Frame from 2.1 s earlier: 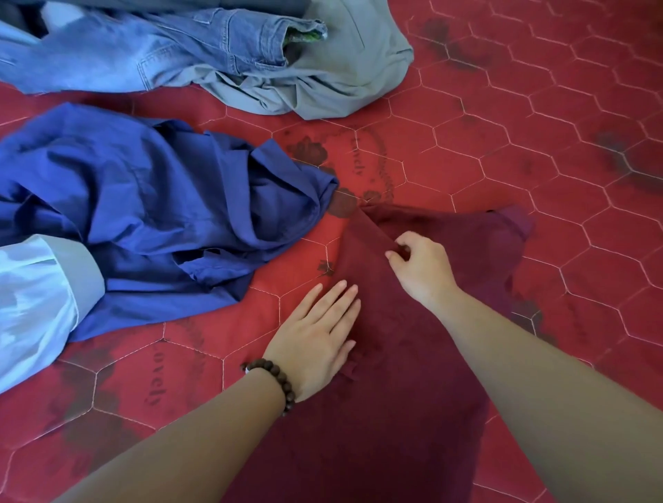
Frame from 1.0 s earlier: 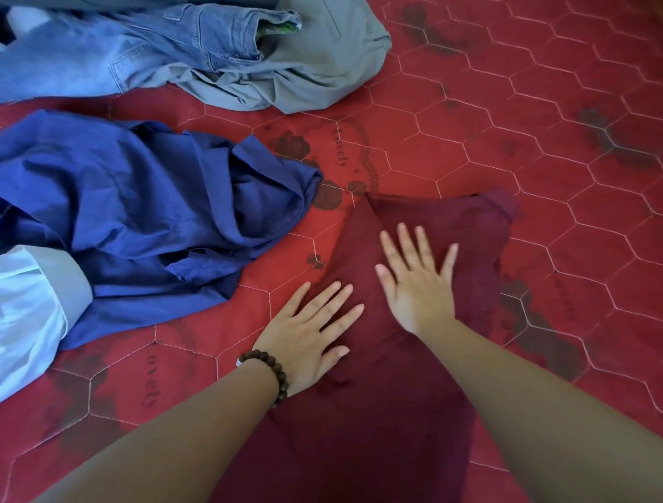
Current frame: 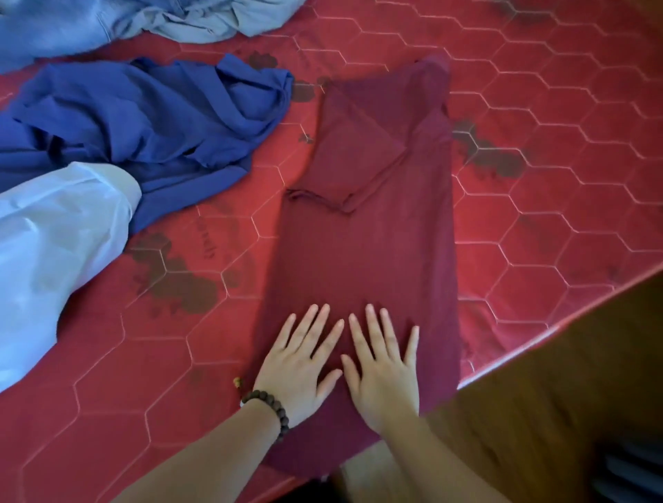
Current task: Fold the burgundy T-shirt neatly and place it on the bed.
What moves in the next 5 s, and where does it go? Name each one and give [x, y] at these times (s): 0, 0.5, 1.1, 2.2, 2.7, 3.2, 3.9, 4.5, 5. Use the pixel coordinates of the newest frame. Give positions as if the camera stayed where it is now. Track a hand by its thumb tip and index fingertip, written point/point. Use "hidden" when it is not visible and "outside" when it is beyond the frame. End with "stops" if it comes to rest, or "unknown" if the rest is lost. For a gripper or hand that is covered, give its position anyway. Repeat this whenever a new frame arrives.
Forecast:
burgundy T-shirt: [363, 264] [358, 249] [364, 260] [366, 230] [360, 263] [366, 265] [354, 257] [363, 236] [355, 236]
left hand: [337, 367]/[333, 321] [254, 445]/[273, 395] [250, 405]/[266, 389] [288, 288]/[289, 297] [294, 316]/[291, 312] [285, 239]/[300, 243] [305, 159]/[305, 166] [305, 104]/[317, 110] [297, 161]/[300, 181]
right hand: [346, 354]/[355, 317] [414, 399]/[459, 373] [442, 428]/[461, 370] [437, 298]/[453, 315] [437, 322]/[445, 315] [453, 251]/[451, 239] [422, 168]/[421, 170] [446, 115]/[442, 97] [431, 161]/[427, 179]

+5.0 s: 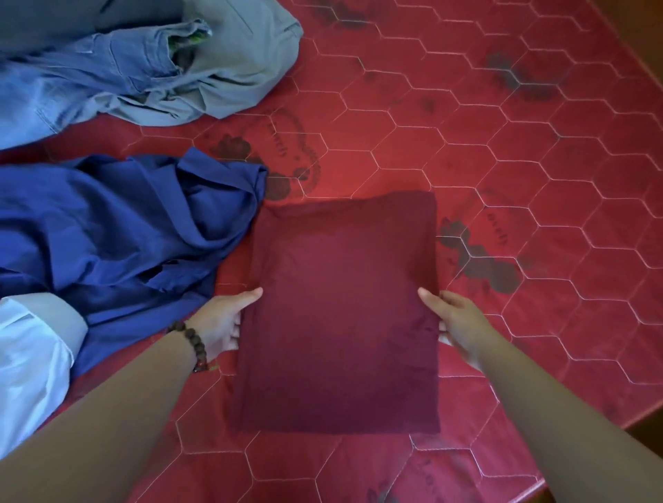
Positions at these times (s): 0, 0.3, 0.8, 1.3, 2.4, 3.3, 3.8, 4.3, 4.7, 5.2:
burgundy T-shirt: [340, 314] [345, 312] [348, 317] [342, 336] [342, 340] [336, 284] [342, 339] [475, 203] [425, 237] [368, 336]
left hand: [266, 289]/[270, 303] [266, 326]/[278, 327] [279, 357]/[293, 371] [255, 359]/[254, 373] [267, 244]/[269, 247] [412, 307]/[444, 308] [371, 268]/[375, 256] [434, 114]/[432, 85] [317, 232]/[345, 227] [257, 332]/[275, 311]
right hand: [417, 292]/[413, 301] [410, 357]/[406, 351] [408, 396]/[404, 385] [421, 379]/[417, 377] [435, 250]/[433, 243] [403, 331]/[432, 330] [420, 318]/[435, 323] [560, 191]/[607, 191] [511, 328]/[499, 301] [369, 470]/[360, 438]

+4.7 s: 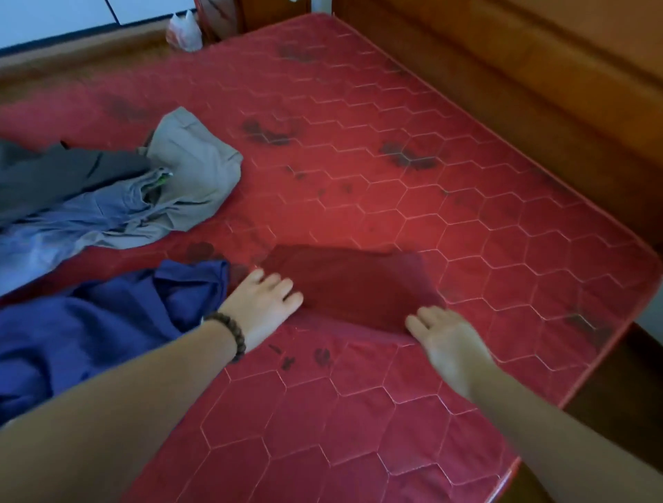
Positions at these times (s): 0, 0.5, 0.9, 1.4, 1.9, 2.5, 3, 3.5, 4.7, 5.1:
burgundy T-shirt: [352, 290] [334, 381] [319, 412] [326, 421] [352, 361] [356, 366] [348, 355] [346, 365] [355, 364] [355, 364]
left hand: [266, 306]/[287, 297] [235, 399]/[250, 377] [206, 417]/[197, 369] [228, 386]/[205, 385] [258, 325]/[248, 312] [294, 372]/[287, 378] [316, 442]/[315, 439] [289, 371]/[286, 387] [309, 315]/[302, 292] [339, 384]/[330, 353]
right hand: [424, 346]/[409, 327] outside/[341, 476] [278, 496]/[294, 468] [322, 349]/[334, 332] [394, 298]/[411, 273] [364, 307]/[367, 299] [341, 404]/[333, 371] [365, 363]/[363, 334] [371, 320]/[372, 293] [343, 376]/[337, 347]

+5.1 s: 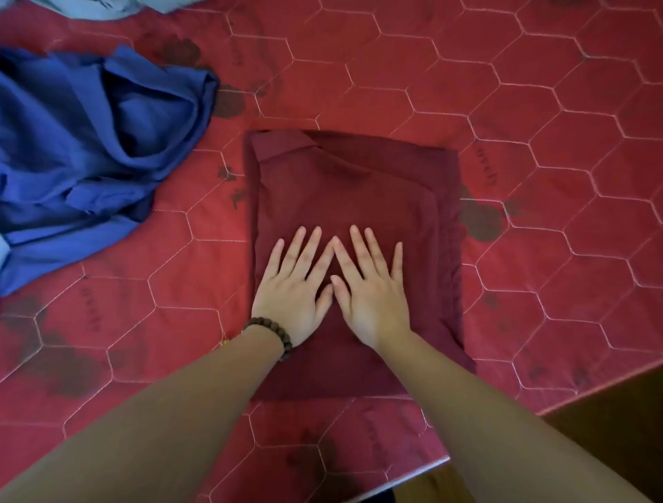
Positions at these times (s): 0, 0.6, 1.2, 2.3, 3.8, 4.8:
burgundy T-shirt: [352, 259] [352, 259] [358, 245] [346, 212] [545, 237] [522, 228]
left hand: [328, 284]/[326, 246] [236, 306]/[280, 265] [286, 264]/[293, 266] [307, 193]/[310, 163] [492, 207]/[496, 164] [510, 221]/[533, 176]
right hand: [335, 277]/[338, 241] [455, 314]/[429, 270] [425, 285]/[410, 270] [320, 206]/[324, 168] [607, 241]/[644, 214] [570, 250]/[604, 227]

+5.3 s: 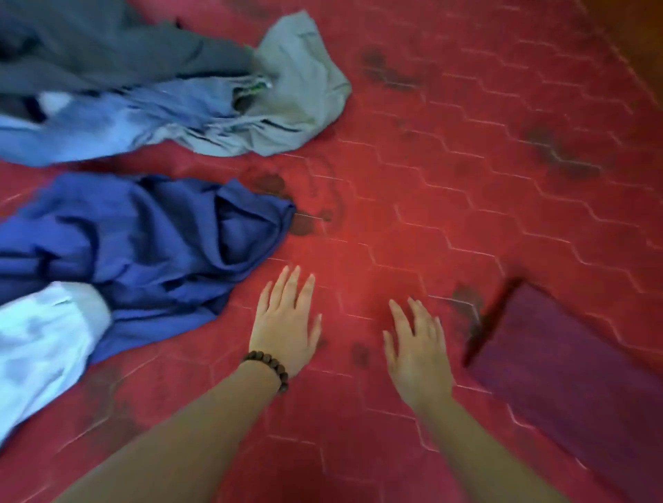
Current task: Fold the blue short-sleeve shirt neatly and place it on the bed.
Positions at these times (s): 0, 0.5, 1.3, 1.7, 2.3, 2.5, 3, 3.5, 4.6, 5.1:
blue short-sleeve shirt: [145, 249] [145, 249] [165, 277] [71, 256] hidden hidden hidden hidden hidden hidden
left hand: [318, 313]/[308, 275] [218, 300]/[199, 262] [259, 349]/[260, 307] [184, 223]/[167, 163] unknown
right hand: [389, 333]/[395, 304] [240, 283]/[238, 239] [306, 320]/[297, 304] [192, 179]/[182, 165] unknown

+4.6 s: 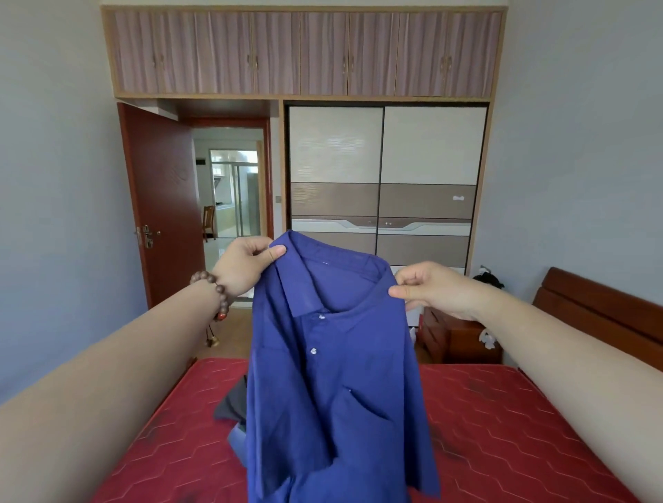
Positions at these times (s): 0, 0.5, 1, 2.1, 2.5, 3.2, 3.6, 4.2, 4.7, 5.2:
blue short-sleeve shirt: [334, 379] [355, 390] [357, 380] [346, 396] [342, 401] [346, 389] [349, 401] [352, 385] [360, 392] [355, 414]
left hand: [281, 247]/[281, 264] [276, 297]/[271, 299] [275, 276]/[278, 288] [337, 284]/[324, 299] [356, 294]/[352, 297] [327, 294]/[328, 281] [332, 333]/[334, 339] [323, 325]/[322, 334] [324, 338]/[317, 348] [322, 361]/[310, 367]
right hand: [389, 291]/[391, 301] [394, 261]/[399, 270] [398, 251]/[397, 267] [365, 286]/[375, 286] [362, 287]/[343, 289] [364, 278]/[372, 273] [361, 273]/[354, 269] [384, 275]/[383, 270] [389, 267]/[388, 264] [377, 282]/[374, 278]

